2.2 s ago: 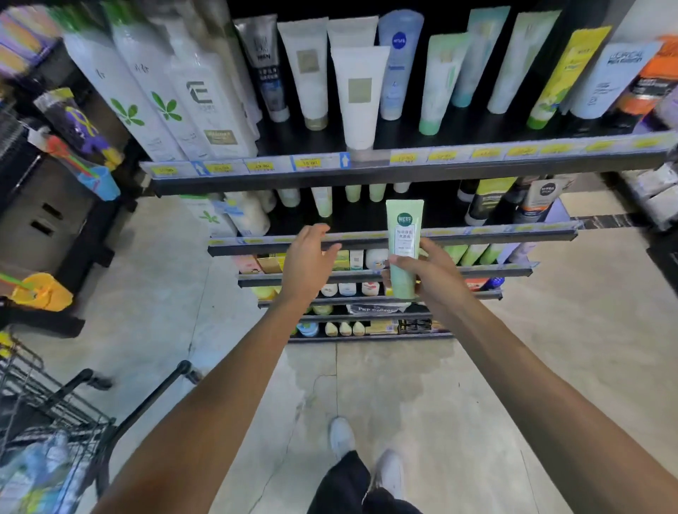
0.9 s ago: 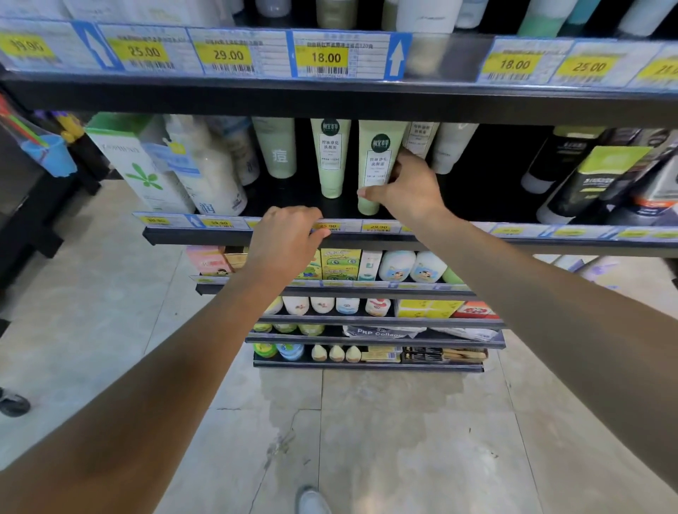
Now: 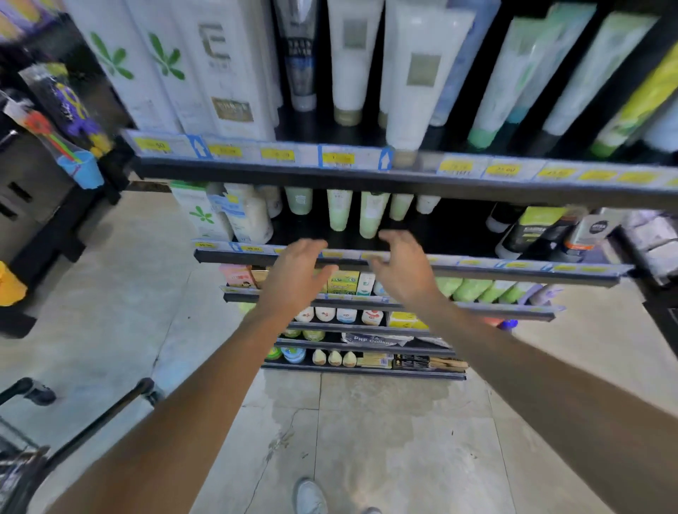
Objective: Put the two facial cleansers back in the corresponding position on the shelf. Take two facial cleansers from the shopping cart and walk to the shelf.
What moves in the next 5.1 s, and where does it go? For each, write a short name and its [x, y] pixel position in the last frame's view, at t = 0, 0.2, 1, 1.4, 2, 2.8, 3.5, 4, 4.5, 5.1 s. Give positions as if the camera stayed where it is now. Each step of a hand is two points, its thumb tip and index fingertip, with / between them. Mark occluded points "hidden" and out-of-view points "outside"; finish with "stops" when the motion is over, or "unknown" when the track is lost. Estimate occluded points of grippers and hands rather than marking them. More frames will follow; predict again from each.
left hand: [334, 266]/[322, 242] [289, 322]/[272, 299] outside outside outside outside outside outside outside outside
right hand: [369, 258]/[381, 237] [335, 330]/[336, 295] outside outside outside outside outside outside outside outside

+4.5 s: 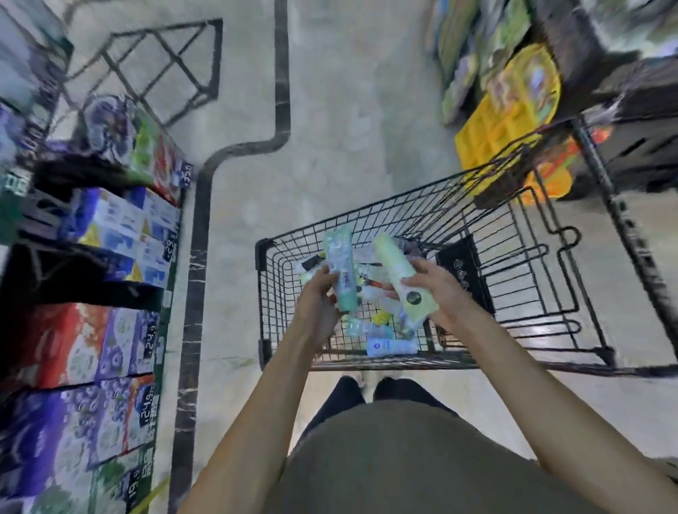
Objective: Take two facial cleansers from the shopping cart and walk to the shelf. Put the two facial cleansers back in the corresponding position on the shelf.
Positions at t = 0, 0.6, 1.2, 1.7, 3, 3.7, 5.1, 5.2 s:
white and mint cleanser tube: [341, 268] [389, 296] outside outside hidden hidden hidden hidden
light green cleanser tube with round dark logo: [404, 278] [471, 359] outside hidden hidden hidden hidden hidden
left hand: [341, 277]/[344, 267] [387, 325]/[397, 303] outside outside unknown
right hand: [400, 286]/[396, 264] [476, 374]/[482, 343] outside unknown

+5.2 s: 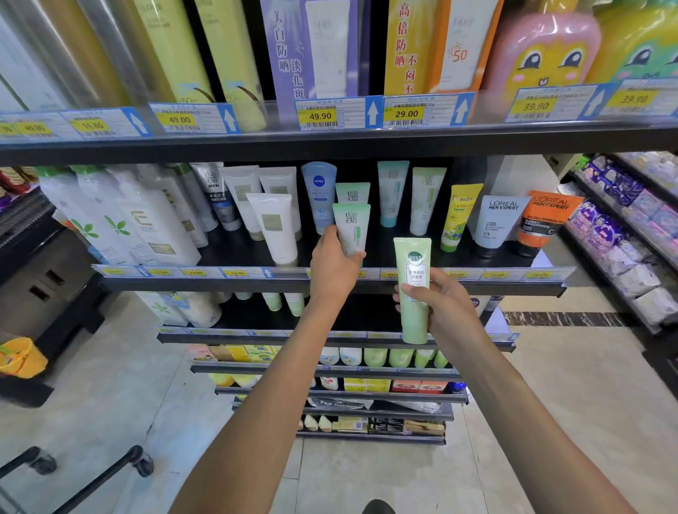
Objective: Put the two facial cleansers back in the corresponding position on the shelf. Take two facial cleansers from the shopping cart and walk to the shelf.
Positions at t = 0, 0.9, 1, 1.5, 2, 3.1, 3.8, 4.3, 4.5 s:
light green cleanser tube with round dark logo: [413, 288] [354, 348] [334, 349] [302, 339] [310, 309] [308, 301] [278, 316] hidden hidden
left hand: [362, 254]/[344, 233] [296, 347]/[285, 331] [283, 350]/[274, 333] [277, 340]/[274, 319] [279, 339]/[275, 332] [278, 339]/[275, 330] [161, 449]/[149, 431] outside outside
right hand: [402, 289]/[406, 271] [349, 349]/[360, 326] [334, 349]/[348, 328] [309, 338]/[324, 323] [311, 293]/[326, 284] [311, 307]/[325, 290] [186, 463]/[194, 434] outside outside

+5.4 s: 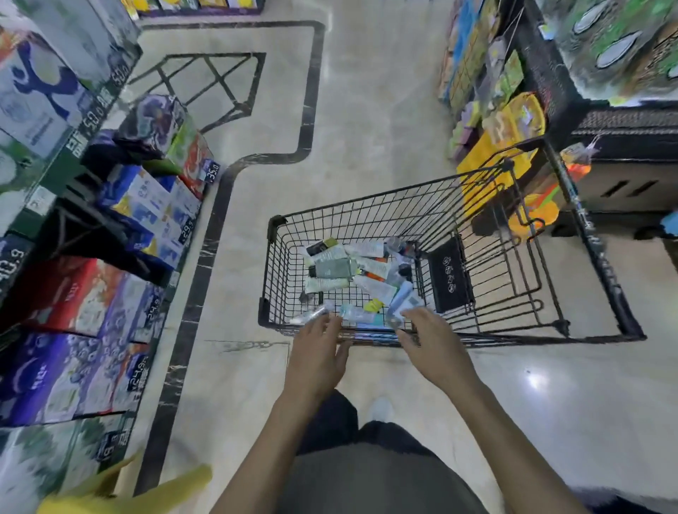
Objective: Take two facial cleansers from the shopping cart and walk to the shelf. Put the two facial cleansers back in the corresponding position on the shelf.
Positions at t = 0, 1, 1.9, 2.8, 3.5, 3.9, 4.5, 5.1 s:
sage green cleanser tube with black cap: [332, 269] [332, 269] [337, 259] [396, 236] [545, 445] outside outside outside
white cleanser tube: [376, 288] [376, 288] [362, 280] [453, 262] outside outside hidden hidden
left hand: [347, 343]/[339, 321] [331, 269]/[330, 254] [333, 269]/[328, 260] [399, 257]/[399, 235] [523, 478]/[544, 441] outside outside outside
right hand: [401, 333]/[404, 318] [366, 271]/[361, 281] [362, 276]/[361, 279] [443, 259]/[442, 254] outside outside unknown

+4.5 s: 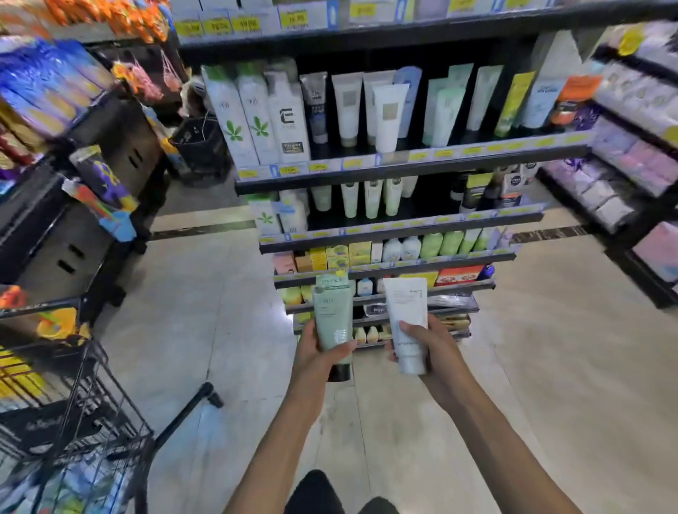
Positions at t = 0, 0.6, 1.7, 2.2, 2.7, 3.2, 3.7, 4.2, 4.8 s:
sage green cleanser tube with black cap: [335, 324] [341, 244] [325, 201] stops
white cleanser tube: [408, 323] [403, 241] [409, 223] [415, 227] [430, 233] [454, 221] [439, 194] [421, 192] [419, 189]
left hand: [357, 347]/[338, 320] [359, 263]/[341, 250] [338, 206]/[319, 199] [335, 217]/[316, 208] [331, 225]/[313, 216] [395, 228]/[385, 213] [391, 230]/[387, 222] stops
right hand: [395, 326]/[397, 311] [396, 244]/[393, 239] [404, 229]/[401, 223] [409, 233]/[407, 228] [425, 240]/[421, 236] [444, 222]/[439, 222] [431, 193]/[430, 191] [417, 201]/[417, 186] [414, 201]/[416, 185]

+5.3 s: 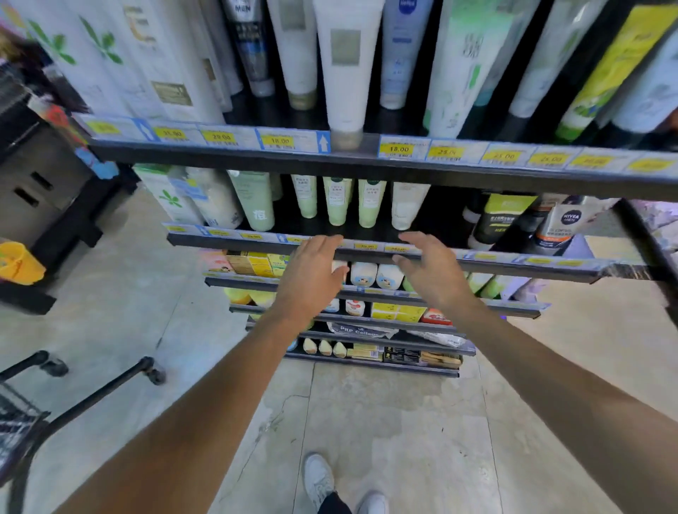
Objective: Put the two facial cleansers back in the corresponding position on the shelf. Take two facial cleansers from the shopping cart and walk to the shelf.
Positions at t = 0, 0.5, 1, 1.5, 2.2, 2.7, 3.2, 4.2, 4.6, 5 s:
left hand: [344, 265]/[335, 233] [120, 469]/[89, 441] outside outside outside outside outside outside outside outside
right hand: [398, 256]/[403, 236] [216, 452]/[198, 410] outside outside outside outside outside outside outside outside

